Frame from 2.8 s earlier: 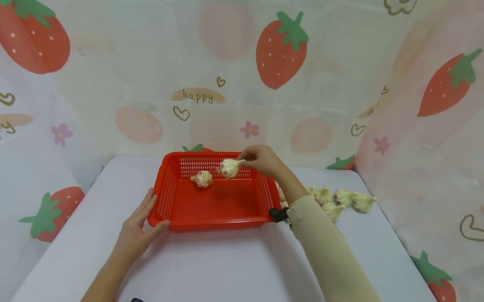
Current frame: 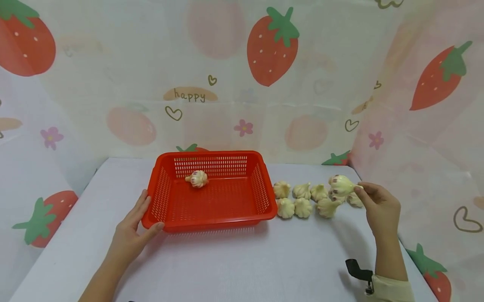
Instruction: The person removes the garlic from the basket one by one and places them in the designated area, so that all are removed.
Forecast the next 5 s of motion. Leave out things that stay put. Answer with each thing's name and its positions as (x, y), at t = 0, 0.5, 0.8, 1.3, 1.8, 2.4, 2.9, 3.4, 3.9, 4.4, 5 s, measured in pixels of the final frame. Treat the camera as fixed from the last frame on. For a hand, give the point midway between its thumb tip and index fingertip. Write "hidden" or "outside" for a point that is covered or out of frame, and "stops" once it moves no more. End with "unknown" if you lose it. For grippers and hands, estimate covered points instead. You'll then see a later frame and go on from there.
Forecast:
white garlic bulb: (341, 186) (354, 194) (356, 198) (353, 205) (350, 209) (350, 210) (346, 210) stops
right hand: (346, 184) (357, 190) (358, 194) (355, 199) (352, 201) (350, 201) (344, 201) (343, 200) (344, 198) (344, 187) (298, 161)

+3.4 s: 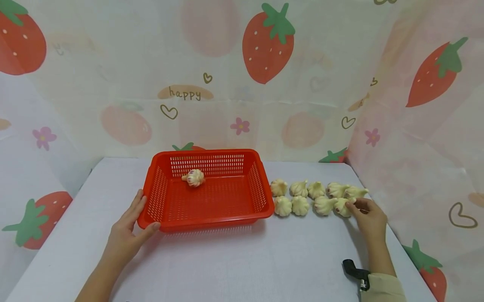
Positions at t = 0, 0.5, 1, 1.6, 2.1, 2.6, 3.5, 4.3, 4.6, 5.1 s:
right hand: (340, 198) (341, 196) (340, 184) (295, 159) (247, 143) (215, 143) (192, 163) (193, 171) (191, 176) (187, 183)

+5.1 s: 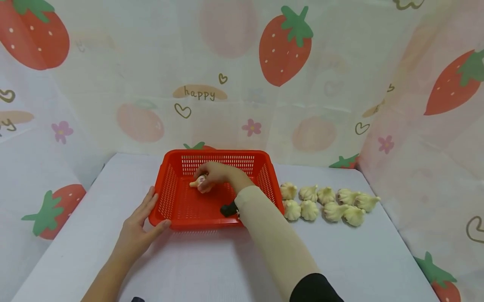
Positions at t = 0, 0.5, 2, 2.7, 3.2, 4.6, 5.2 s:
white garlic bulb: (203, 182) (204, 179) (213, 167) (235, 172) (251, 174) (304, 190) (327, 183)
right hand: (197, 182) (198, 181) (207, 160) (230, 164) (250, 165) (303, 183) (328, 179)

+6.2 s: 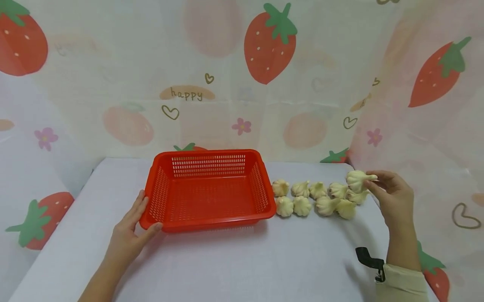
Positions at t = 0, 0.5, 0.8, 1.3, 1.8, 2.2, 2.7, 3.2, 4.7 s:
white garlic bulb: (358, 180) (370, 194) (371, 199) (372, 204) (368, 210) stops
right hand: (355, 177) (367, 187) (367, 191) (368, 197) (364, 201) stops

